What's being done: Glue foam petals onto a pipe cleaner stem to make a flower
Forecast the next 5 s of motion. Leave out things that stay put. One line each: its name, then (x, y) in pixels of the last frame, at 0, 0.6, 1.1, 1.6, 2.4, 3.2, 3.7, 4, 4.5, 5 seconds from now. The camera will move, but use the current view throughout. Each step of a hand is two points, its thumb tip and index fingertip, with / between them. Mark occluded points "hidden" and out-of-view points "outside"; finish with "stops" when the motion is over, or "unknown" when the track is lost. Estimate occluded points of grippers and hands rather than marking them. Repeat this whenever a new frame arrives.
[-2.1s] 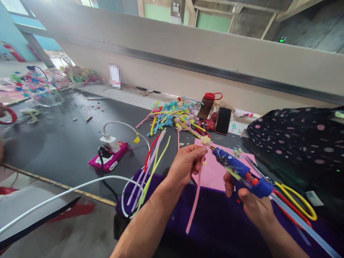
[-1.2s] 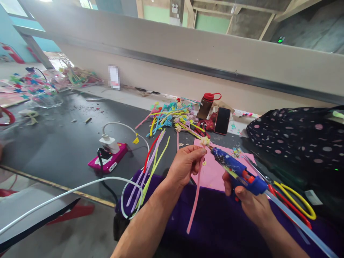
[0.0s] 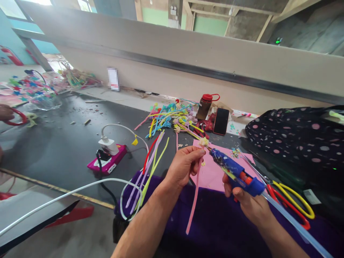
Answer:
blue hot glue gun: (238, 174) (246, 173) (218, 176) (216, 179) stops
pink pipe cleaner flower with cream petals: (198, 176) (196, 174) (182, 166) (181, 166) (182, 166) (189, 164) (199, 168) stops
small cream foam petal: hidden hidden hidden hidden hidden (201, 142) (207, 150) stops
left hand: (205, 150)/(202, 160) (203, 150)/(200, 157) (188, 144)/(187, 146) (188, 143)/(187, 145) (189, 142)/(187, 146) (195, 145)/(194, 149) (204, 149)/(202, 153) stops
right hand: (233, 189)/(228, 189) (241, 187)/(228, 177) (221, 189)/(226, 185) (221, 174)/(220, 173) (185, 150)/(186, 151) (205, 146)/(200, 146) (209, 152)/(208, 148) (207, 151)/(207, 147) (210, 145)/(208, 154) (208, 151)/(207, 153)

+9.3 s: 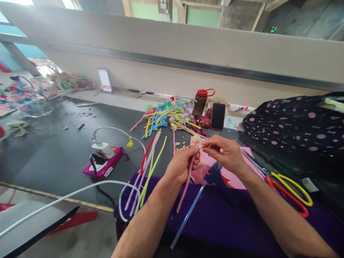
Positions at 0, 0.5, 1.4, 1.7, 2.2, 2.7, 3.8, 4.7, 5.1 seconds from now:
pink pipe cleaner flower with cream petals: (191, 166) (192, 167) (192, 170) (191, 175) (190, 176) (190, 176) (191, 172) (196, 164) (194, 163)
left hand: (200, 147)/(199, 154) (202, 148)/(200, 155) (206, 156)/(204, 160) (208, 162)/(208, 165) (209, 164)/(209, 168) (209, 164)/(209, 167) (209, 156)/(206, 160) (202, 152)/(203, 157) (195, 150)/(198, 150)
right hand: (205, 150)/(202, 148) (205, 151)/(203, 153) (220, 150)/(214, 151) (218, 152)/(214, 156) (218, 154)/(214, 159) (217, 156)/(214, 159) (226, 151)/(219, 148) (222, 148)/(216, 145) (197, 162)/(194, 162)

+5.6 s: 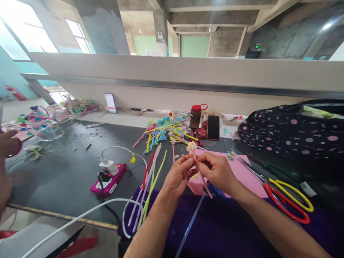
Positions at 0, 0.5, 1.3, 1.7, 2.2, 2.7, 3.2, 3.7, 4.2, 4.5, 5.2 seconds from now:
pink pipe cleaner flower with cream petals: (198, 168) (197, 169) (198, 176) (198, 172) (197, 171) (186, 170) (181, 170) (202, 183) (209, 175) (220, 170) (215, 174)
left hand: (194, 161)/(195, 157) (194, 161)/(194, 159) (192, 158)/(194, 157) (194, 160)/(195, 158) (193, 161)/(192, 159) (176, 152)/(177, 152) (170, 150)/(171, 150) (197, 161)/(200, 162) (204, 167)/(204, 166) (194, 159)/(195, 165) (194, 159)/(192, 157)
right hand: (198, 164)/(197, 167) (197, 165)/(195, 166) (195, 165)/(194, 170) (196, 165)/(195, 170) (196, 168)/(196, 172) (197, 187)/(200, 192) (204, 210)/(208, 213) (201, 174)/(202, 179) (208, 168)/(207, 170) (216, 162)/(217, 166) (210, 165)/(213, 169)

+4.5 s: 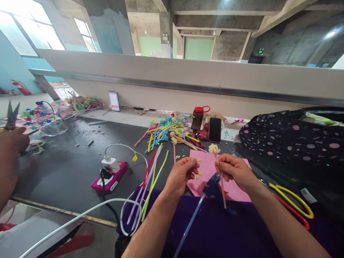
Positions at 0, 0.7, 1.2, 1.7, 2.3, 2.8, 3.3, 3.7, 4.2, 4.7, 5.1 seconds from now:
pink pipe cleaner flower with cream petals: (221, 172) (216, 176) (210, 184) (208, 185) (206, 187) (206, 185) (208, 184) (207, 184) (203, 184) (204, 182) (208, 185)
left hand: (195, 160)/(196, 166) (195, 160)/(193, 158) (205, 169)/(206, 170) (204, 169)/(203, 169) (204, 168)/(204, 171) (202, 166)/(203, 172) (205, 169)/(204, 168) (204, 167)/(205, 171) (201, 167)/(203, 169) (205, 171)/(208, 174) (209, 174)/(211, 178)
right hand: (217, 164)/(219, 168) (212, 166)/(214, 171) (205, 175)/(209, 179) (204, 177)/(207, 180) (202, 176)/(205, 183) (203, 174)/(205, 180) (204, 174)/(206, 180) (203, 175)/(206, 180) (213, 168)/(209, 174) (214, 170)/(211, 166) (216, 174)/(212, 166)

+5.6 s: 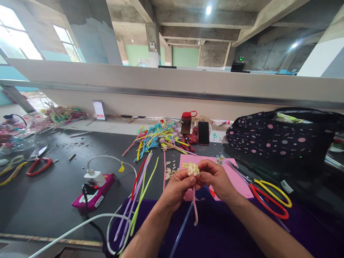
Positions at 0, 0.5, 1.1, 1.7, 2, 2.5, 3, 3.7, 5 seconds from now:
pink pipe cleaner flower with cream petals: (194, 188) (188, 186) (196, 188) (221, 157) (220, 156) (214, 154) (207, 151) (198, 152) (211, 143)
left hand: (196, 178)/(199, 184) (183, 169)/(186, 167) (190, 172)/(191, 168) (186, 167)/(187, 163) (186, 167)/(188, 164) (189, 168)/(191, 167) (179, 163)/(180, 160) (169, 160)/(171, 157) (178, 143)/(175, 144)
right hand: (199, 176)/(198, 171) (192, 178)/(190, 178) (191, 178)/(194, 181) (219, 155)/(218, 157) (217, 153)/(215, 155) (211, 152)/(210, 154) (205, 149)/(204, 151) (196, 149)/(196, 150) (212, 144)/(210, 144)

